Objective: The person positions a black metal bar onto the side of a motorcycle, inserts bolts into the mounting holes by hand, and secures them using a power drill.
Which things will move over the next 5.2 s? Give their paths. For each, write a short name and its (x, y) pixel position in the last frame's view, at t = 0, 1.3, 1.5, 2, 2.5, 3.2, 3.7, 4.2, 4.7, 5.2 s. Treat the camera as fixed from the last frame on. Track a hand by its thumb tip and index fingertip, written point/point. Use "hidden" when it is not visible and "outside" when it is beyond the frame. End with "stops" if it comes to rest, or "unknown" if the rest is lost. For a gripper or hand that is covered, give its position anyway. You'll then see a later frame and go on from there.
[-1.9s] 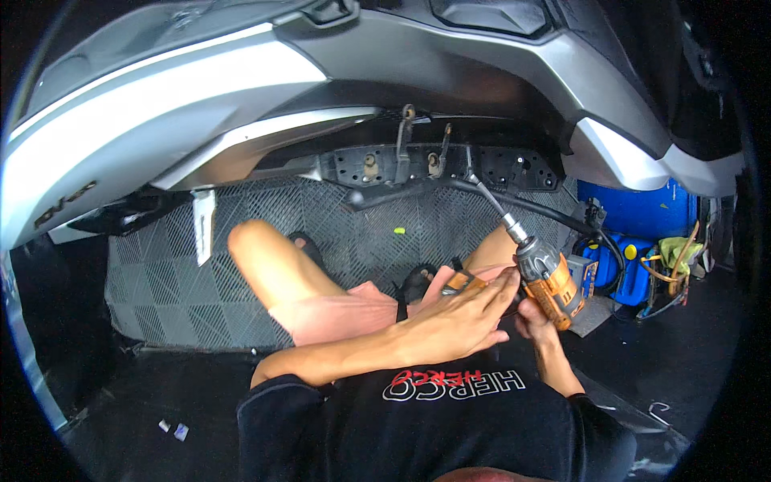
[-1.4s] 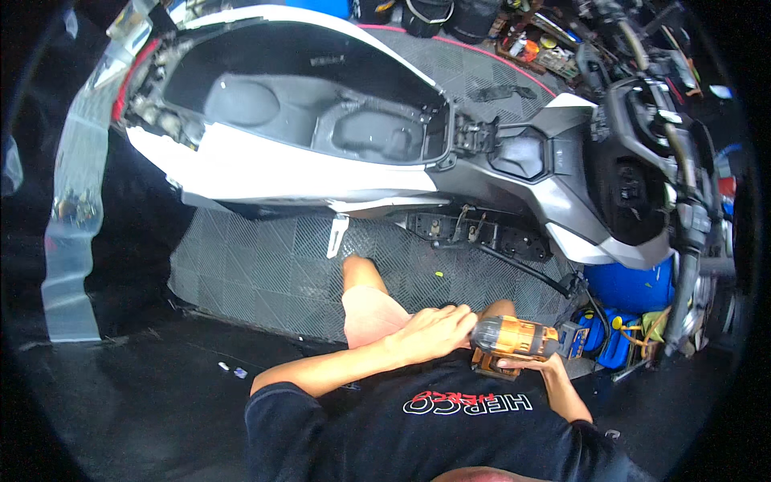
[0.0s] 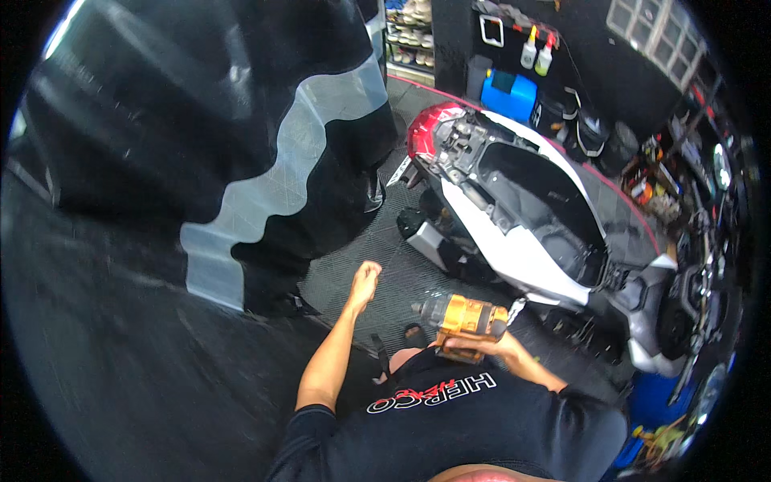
orange cordless impact driver: (466, 321) (383, 60) (408, 55) (475, 44) (546, 68) (644, 134) (659, 155) (672, 146) (634, 115) (551, 64)
slim driver bit: hidden hidden hidden hidden hidden hidden (682, 128) (688, 138) (652, 114) (581, 82)
black curtain with clear strip: (283, 175) (343, 55) (359, 36) (394, 32) hidden hidden hidden hidden (315, 119) (315, 119)
left hand: (375, 267)/(380, 268) (358, 58)/(355, 62) (395, 55)/(395, 56) (426, 63)/(424, 62) (520, 99)/(516, 99) (635, 108)/(632, 108) (681, 129)/(683, 130) (685, 137)/(687, 139) (646, 141)/(646, 146) (565, 81)/(559, 83)
right hand: (449, 346)/(447, 327) (370, 60)/(378, 56) (395, 50)/(407, 46) (467, 36)/(473, 40) (539, 57)/(543, 66) (638, 123)/(639, 130) (655, 147)/(657, 153) (671, 140)/(672, 150) (634, 108)/(634, 120) (560, 62)/(551, 68)

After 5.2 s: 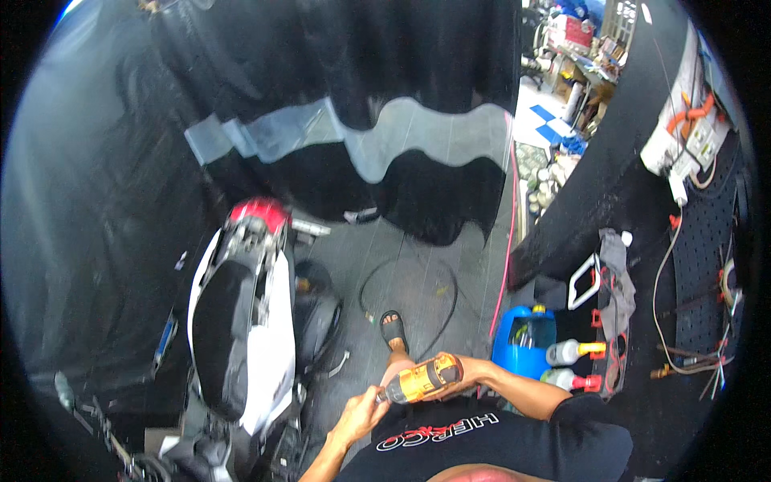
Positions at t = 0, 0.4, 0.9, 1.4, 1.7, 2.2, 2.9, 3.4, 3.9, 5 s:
orange cordless impact driver: (425, 380) (392, 206) (331, 135) (272, 138) (220, 157) (157, 210) (127, 333) (130, 377) (147, 398) (232, 403)
slim driver bit: (402, 438) (366, 246) (312, 164) (264, 162) (224, 178) (168, 216) (145, 325) (143, 362) (159, 387) hidden
left hand: (391, 401)/(384, 389) (378, 248)/(378, 253) (308, 150)/(305, 156) (255, 148)/(254, 155) (215, 170)/(215, 177) (157, 202)/(160, 206) (141, 321)/(145, 325) (137, 359)/(151, 364) (144, 372)/(148, 371) (200, 400)/(200, 401)
right hand: (433, 398)/(421, 381) (410, 223)/(395, 220) (338, 140)/(331, 141) (274, 135)/(270, 140) (224, 157)/(221, 164) (160, 208)/(156, 219) (128, 321)/(135, 331) (127, 368)/(136, 375) (146, 392)/(153, 398) (235, 390)/(239, 389)

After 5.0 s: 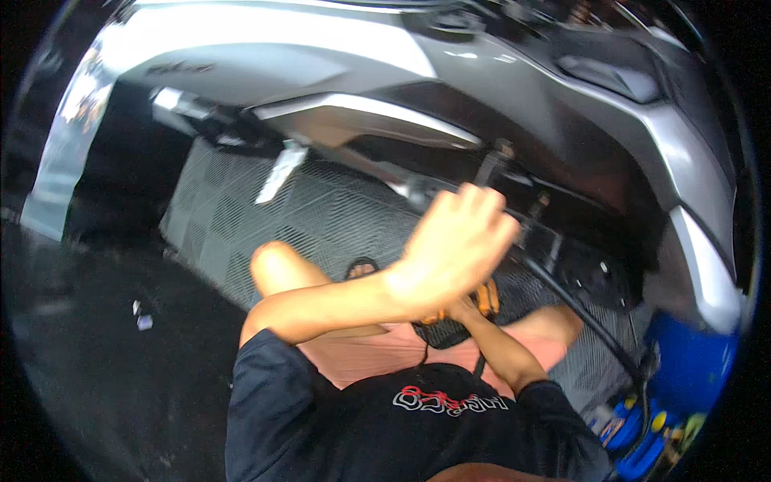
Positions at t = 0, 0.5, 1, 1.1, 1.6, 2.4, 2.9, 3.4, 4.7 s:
orange cordless impact driver: (472, 301) (452, 312) stops
black metal bar with mounting tabs: (542, 274) (576, 299) (563, 289) (562, 288) (562, 300) (561, 301) (560, 299) (550, 297) (521, 285)
left hand: (495, 249)/(496, 231) (444, 237)/(461, 187) (439, 228)/(443, 200) (439, 229)/(441, 199) (429, 243)/(427, 217) (438, 262)/(417, 242) (441, 262)/(422, 239) (443, 264)/(421, 242) (450, 261)/(430, 239)
right hand: (441, 300)/(438, 292) (547, 339)/(551, 326) (607, 345)/(607, 341) (608, 345)/(606, 343) (629, 344)/(627, 343) (640, 344)/(638, 345) (640, 349)/(637, 351) (437, 304)/(441, 303) (419, 290)/(418, 287)

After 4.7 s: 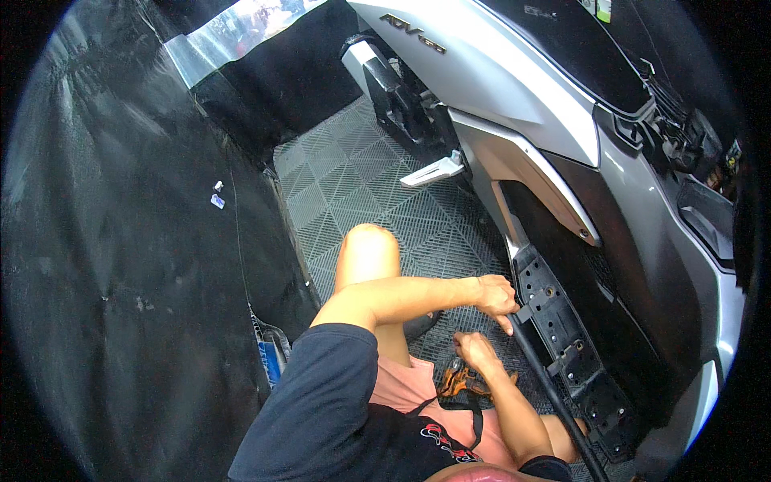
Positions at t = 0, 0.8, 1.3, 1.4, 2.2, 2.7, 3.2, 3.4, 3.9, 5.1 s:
black metal bar with mounting tabs: (551, 388) (568, 410) (566, 399) (567, 399) (565, 418) (563, 426) (561, 424) (561, 427) (566, 422) (569, 418)
small silver bolt: hidden (569, 315) (555, 293) (558, 296) (534, 309) (584, 368) (569, 365) (574, 351) stops
left hand: (508, 334)/(504, 307) (505, 335)/(497, 309) (506, 335)/(496, 311) (506, 335)/(496, 311) (510, 320)/(491, 308) (507, 316)/(489, 304) (505, 318)/(487, 306) (505, 317)/(485, 305) (508, 318)/(487, 306) (514, 319)/(492, 306)
right hand: (461, 346)/(462, 344) (571, 318)/(578, 314) (558, 297)/(564, 294) (560, 300)/(566, 297) (536, 317)/(542, 315) (587, 370)/(590, 373) (574, 366)/(579, 368) (577, 355)/(582, 356) (572, 354)/(579, 349) (577, 352)/(580, 349)

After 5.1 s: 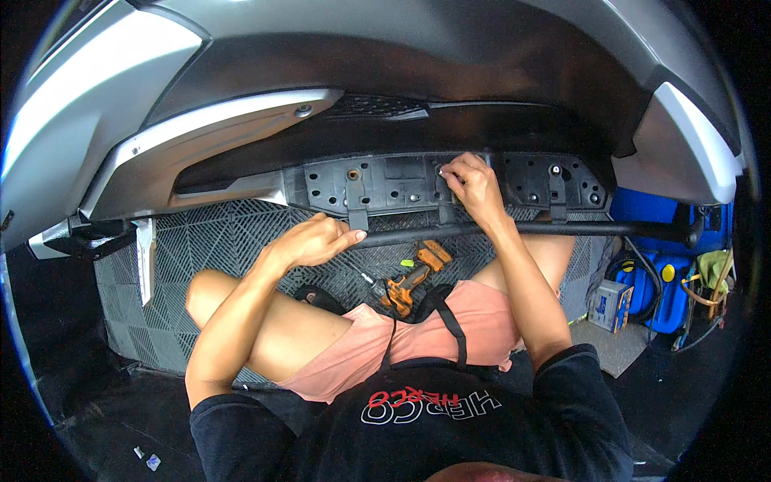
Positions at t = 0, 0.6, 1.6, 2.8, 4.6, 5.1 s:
orange cordless impact driver: (410, 282) (410, 282) (410, 282) (432, 309) (531, 176) (522, 157)
black metal bar with mounting tabs: (518, 228) (528, 228) (518, 228) (505, 230) stops
slim driver bit: (365, 276) (365, 276) (365, 276) (365, 287) (446, 176) (440, 174)
right hand: (448, 175)/(447, 170) (445, 170)/(446, 167) (415, 207)/(410, 183) (443, 313)/(414, 288) (520, 198)/(510, 181) (513, 181)/(506, 166)

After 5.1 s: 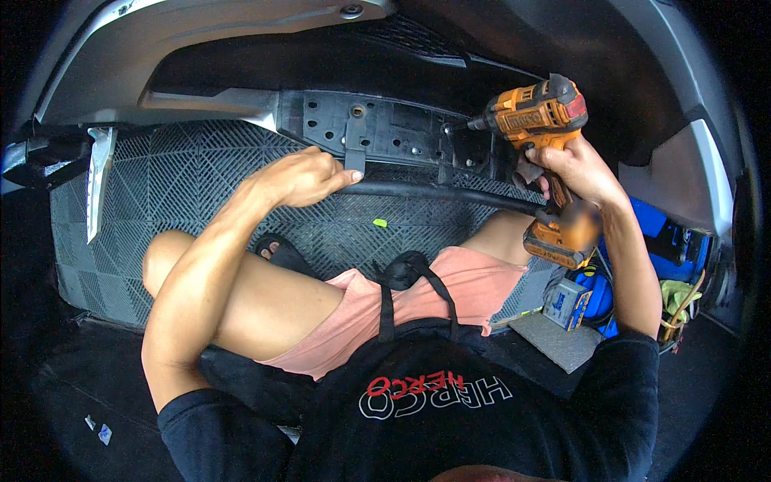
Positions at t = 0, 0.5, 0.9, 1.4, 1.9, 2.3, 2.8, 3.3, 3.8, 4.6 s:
orange cordless impact driver: (542, 133) (544, 133) (543, 138) (547, 149) (553, 150) (545, 143) (529, 193) (529, 197) (544, 169) (545, 138)
black metal bar with mounting tabs: (506, 202) (506, 202) (503, 201) (501, 197) (501, 197) (501, 198) (493, 197) (491, 196) (494, 197) (500, 197)
right hand: (533, 153)/(523, 138) (536, 154)/(527, 145) (534, 160)/(525, 151) (536, 170)/(521, 151) (540, 168)/(527, 151) (533, 164)/(519, 149) (520, 202)/(510, 184) (517, 203)/(509, 189) (528, 180)/(519, 170) (532, 155)/(523, 146)

